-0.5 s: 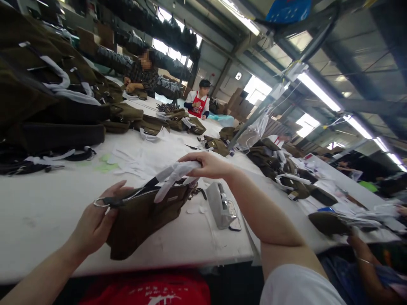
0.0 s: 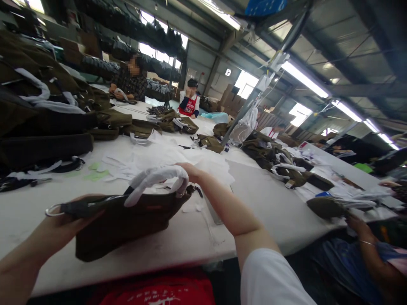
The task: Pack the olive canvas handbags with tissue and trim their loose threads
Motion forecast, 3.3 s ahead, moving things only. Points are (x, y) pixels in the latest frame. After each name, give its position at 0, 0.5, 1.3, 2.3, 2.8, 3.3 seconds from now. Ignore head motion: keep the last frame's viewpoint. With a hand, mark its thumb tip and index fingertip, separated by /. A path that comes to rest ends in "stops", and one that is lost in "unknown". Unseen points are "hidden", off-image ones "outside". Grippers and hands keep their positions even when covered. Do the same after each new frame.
olive canvas handbag with wrapped handles: (127, 220) (134, 219) (133, 217) (127, 239) (142, 236) (144, 248)
left hand: (108, 209)/(108, 198) (104, 200)/(102, 195) (104, 204)/(98, 203) (118, 232)/(133, 220) unknown
right hand: (167, 172)/(165, 181) (180, 213)/(166, 210) (171, 232)/(170, 214) (171, 215)/(164, 217) (133, 296)/(132, 288) (125, 240)/(123, 236)

